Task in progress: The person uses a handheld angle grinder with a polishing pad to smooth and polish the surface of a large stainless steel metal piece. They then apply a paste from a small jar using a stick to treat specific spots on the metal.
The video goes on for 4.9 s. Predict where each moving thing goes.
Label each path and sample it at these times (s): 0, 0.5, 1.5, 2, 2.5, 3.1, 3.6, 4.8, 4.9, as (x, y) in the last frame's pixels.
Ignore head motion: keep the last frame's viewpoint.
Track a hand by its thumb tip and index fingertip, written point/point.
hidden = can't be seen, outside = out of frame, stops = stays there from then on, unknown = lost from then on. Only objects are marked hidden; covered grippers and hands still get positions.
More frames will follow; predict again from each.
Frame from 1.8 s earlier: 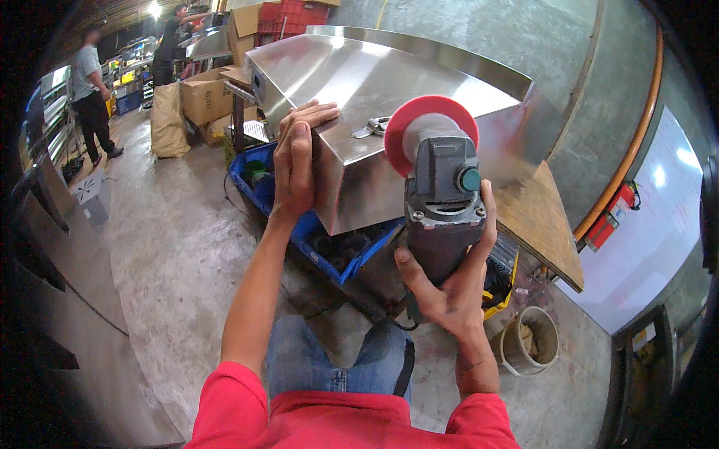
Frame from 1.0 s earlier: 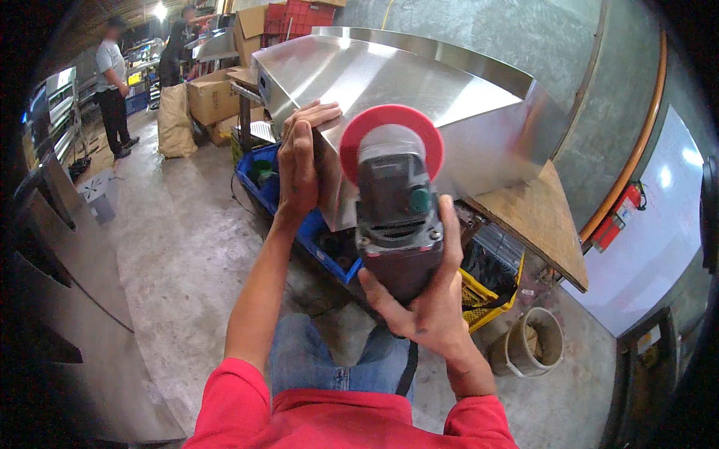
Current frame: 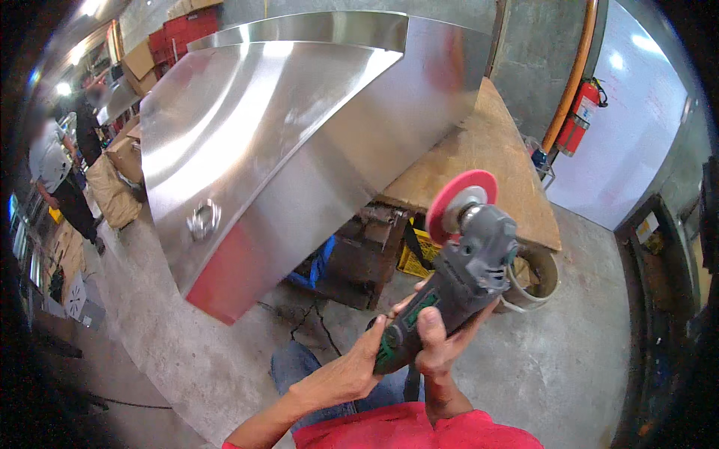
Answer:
green angle grinder with red polishing pad: (449, 286) (543, 265) (477, 410) outside (183, 441) (177, 426) (218, 385) (374, 325) (380, 388)
left hand: (387, 373)/(375, 316) (472, 403)/(483, 301) outside/(283, 415) (135, 435)/(194, 413) (282, 110)/(292, 81) (280, 110)/(293, 81) (277, 120)/(289, 89) (260, 157)/(277, 122) (211, 349)/(276, 304)
right hand: (425, 312)/(481, 271) (551, 241)/(568, 232) (567, 332)/(505, 359) outside (173, 420)/(231, 426) (168, 400)/(233, 409) (224, 344)/(300, 358) (455, 235)/(436, 285) (472, 330)/(433, 350)

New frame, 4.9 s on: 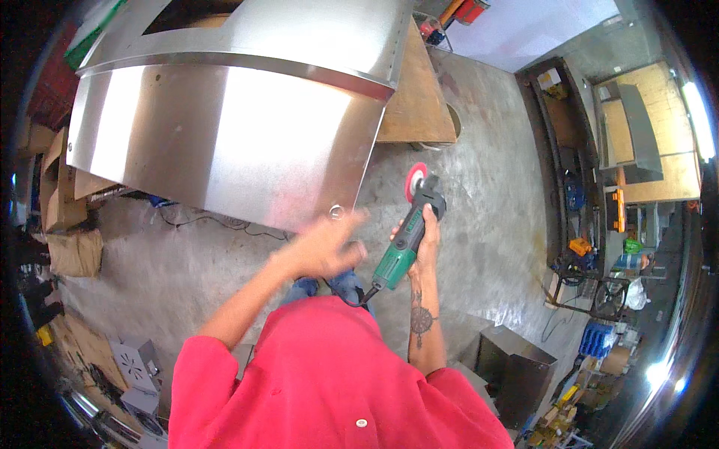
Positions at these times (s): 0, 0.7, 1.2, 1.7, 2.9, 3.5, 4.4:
green angle grinder with red polishing pad: (410, 228) (247, 396) (107, 417) (78, 358) (266, 237) (294, 194) (308, 142)
large stainless steel hood: (247, 90) (247, 90) (210, 87) (223, 61) (333, 93) stops
black power cord: (253, 231) (253, 231) (253, 231) (253, 231) (253, 231) (267, 261) (247, 244)
left hand: (358, 251)/(358, 220) (359, 317)/(361, 265) (260, 287)/(244, 262) (255, 278)/(239, 267) (336, 278)/(309, 283) (286, 258)/(284, 257) (273, 223)/(271, 222)
right hand: (430, 206)/(416, 210) (405, 220)/(394, 216) (285, 216)/(280, 193) (327, 159)/(317, 138) (292, 267)/(298, 263) (312, 196)/(315, 194) (320, 146)/(317, 137)

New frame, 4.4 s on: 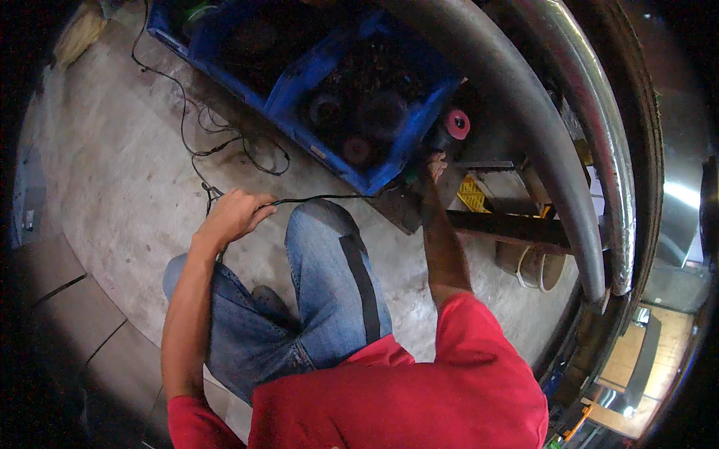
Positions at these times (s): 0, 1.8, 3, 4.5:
green angle grinder with red polishing pad: (443, 143) (470, 109) (470, 109) hidden
black power cord: (213, 191) (236, 230) hidden hidden
left hand: (273, 211)/(271, 204) (172, 273)/(163, 263) (191, 218)/(198, 193) (343, 381)/(402, 340)
right hand: (417, 160)/(427, 147) (257, 227)/(242, 225) (420, 221)/(427, 198) (428, 429)/(357, 403)

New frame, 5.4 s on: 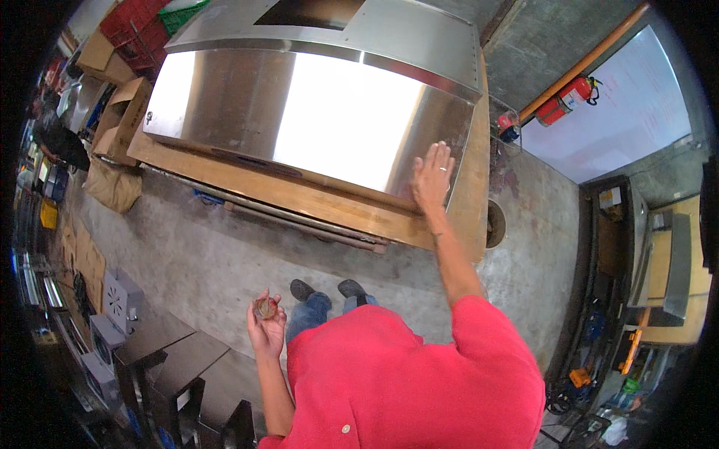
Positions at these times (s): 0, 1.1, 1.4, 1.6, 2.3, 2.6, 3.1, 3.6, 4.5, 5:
large stainless steel hood: (326, 95) (326, 95) (326, 95) (326, 95) (326, 95) (326, 95) (326, 95) (326, 95) (282, 76) (229, 90)
small clear jar of paste: (265, 309) (188, 288) (182, 265) (185, 244) (119, 213) (113, 208) (107, 207) (109, 212) (116, 207) (114, 207)
left hand: (248, 303)/(262, 292) (173, 280)/(188, 268) (168, 262)/(182, 249) (171, 238)/(186, 227) (110, 208)/(122, 199) (106, 204)/(117, 197) (102, 203)/(111, 195) (103, 208)/(112, 201) (108, 203)/(119, 195) (108, 206)/(116, 196)
right hand: (413, 161)/(431, 145) (213, 250)/(207, 243) (297, 162)/(298, 150) (437, 117)/(458, 119) (147, 223)/(142, 217) (280, 87)/(295, 85) (202, 129)/(210, 118) (171, 80)/(179, 69) (205, 48)/(214, 45) (191, 55)/(189, 49)

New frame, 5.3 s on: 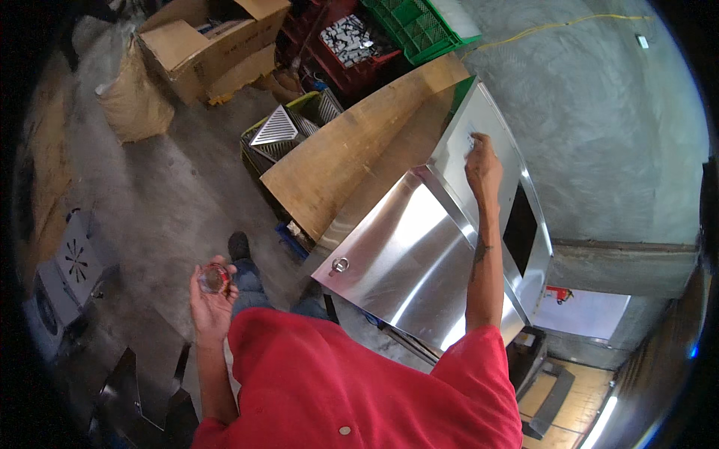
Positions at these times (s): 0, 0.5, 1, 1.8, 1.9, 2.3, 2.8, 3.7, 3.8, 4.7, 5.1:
small clear jar of paste: (213, 278) (190, 237) (250, 207) (286, 214) (295, 215) (311, 205) (297, 187) (301, 177) stops
thin wooden stick: hidden hidden hidden (302, 213) (309, 211) (364, 197) (425, 129) (424, 147) stops
left hand: (195, 267)/(217, 257) (175, 224)/(198, 217) (231, 186)/(265, 186) (295, 237)/(296, 190) (302, 237)/(303, 191) (323, 224)/(316, 184) (308, 196)/(296, 172) (310, 184)/(299, 163) stops
right hand: (472, 144)/(473, 140) (337, 231)/(339, 226) (287, 212)/(294, 188) (305, 216)/(309, 207) (315, 215)/(317, 207) (376, 197)/(377, 197) (431, 120)/(433, 125) (426, 131)/(433, 135) stops

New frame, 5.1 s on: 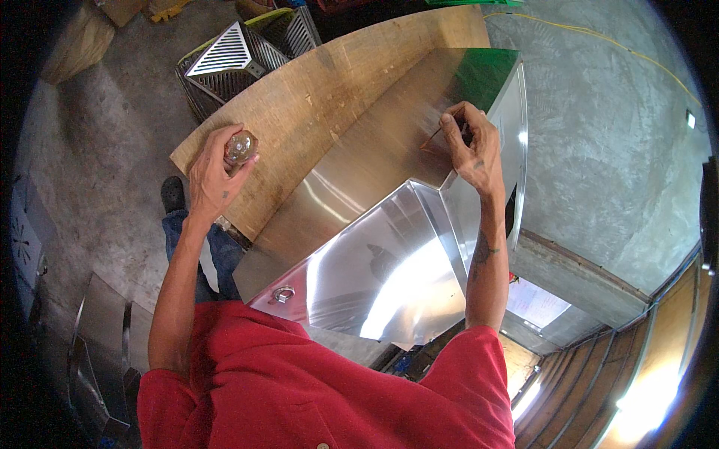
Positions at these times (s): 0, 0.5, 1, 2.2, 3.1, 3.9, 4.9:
small clear jar of paste: (240, 148) (235, 161) (262, 229) (227, 224) (228, 224) (243, 241) (336, 287)
thin wooden stick: (433, 136) (434, 167) (286, 230) (409, 192) (408, 190) (374, 238) (416, 330)
left hand: (249, 156)/(239, 125) (251, 171)/(236, 135) (268, 244)/(267, 197) (246, 241)/(230, 194) (248, 242)/(229, 194) (265, 257)/(250, 210) (342, 298)/(350, 266)
right hand: (446, 118)/(452, 123) (472, 163)/(463, 164) (295, 246)/(300, 237) (400, 206)/(416, 209) (404, 205)/(410, 206) (377, 256)/(381, 250) (414, 337)/(420, 337)

